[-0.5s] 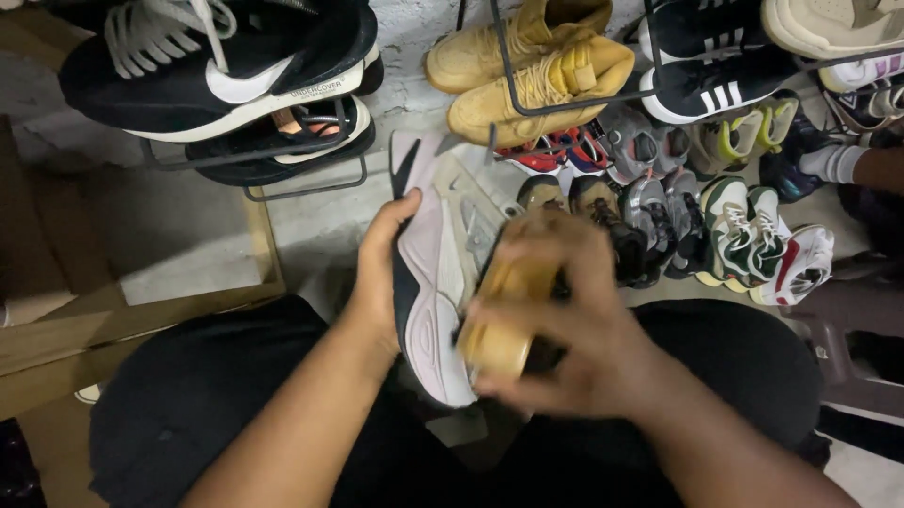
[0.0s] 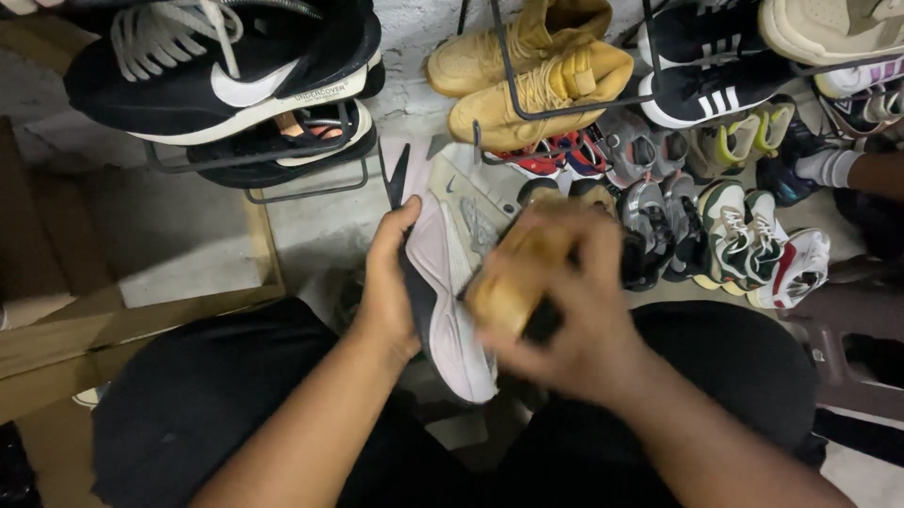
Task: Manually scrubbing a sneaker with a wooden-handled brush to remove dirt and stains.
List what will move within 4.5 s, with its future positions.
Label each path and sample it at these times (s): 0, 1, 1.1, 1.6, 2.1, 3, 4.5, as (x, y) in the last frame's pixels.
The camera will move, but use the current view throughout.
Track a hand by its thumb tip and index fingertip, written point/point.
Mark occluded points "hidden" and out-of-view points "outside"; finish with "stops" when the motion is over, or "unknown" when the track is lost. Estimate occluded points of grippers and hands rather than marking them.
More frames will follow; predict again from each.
beige and pale pink Nike sneaker: (445, 265) (495, 326) (495, 336) (524, 271) (519, 168) (543, 176) (530, 149)
wooden scrub brush: (520, 275) (523, 250) (509, 253) (622, 254) (655, 206) (615, 251) (544, 283)
left hand: (416, 204)/(458, 187) (463, 241)/(484, 242) (471, 241)/(506, 238) (498, 254)/(509, 195) (428, 179)/(462, 164) (466, 223)/(488, 215) (459, 221)/(459, 223)
right hand: (476, 327)/(494, 262) (520, 236)/(517, 199) (475, 264)/(490, 217) (597, 289)/(616, 216) (722, 197)/(671, 176) (559, 297)/(589, 236) (490, 356)/(503, 292)

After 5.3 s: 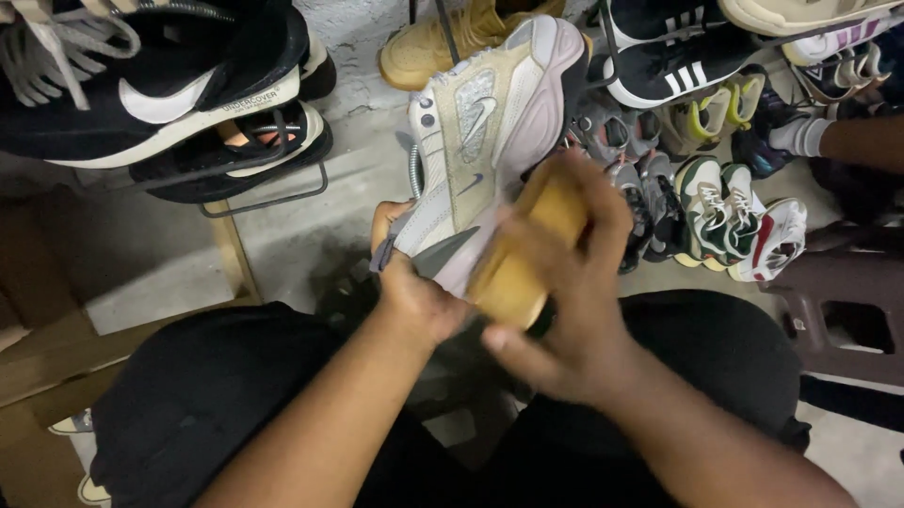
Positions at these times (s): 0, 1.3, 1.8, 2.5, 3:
wooden scrub brush: (530, 247) (546, 238) (545, 243) (515, 266) (507, 274)
right hand: (492, 324)/(506, 216) (509, 299)/(533, 214) (503, 308)/(528, 223) (471, 341)/(489, 248) (466, 343)/(478, 257)

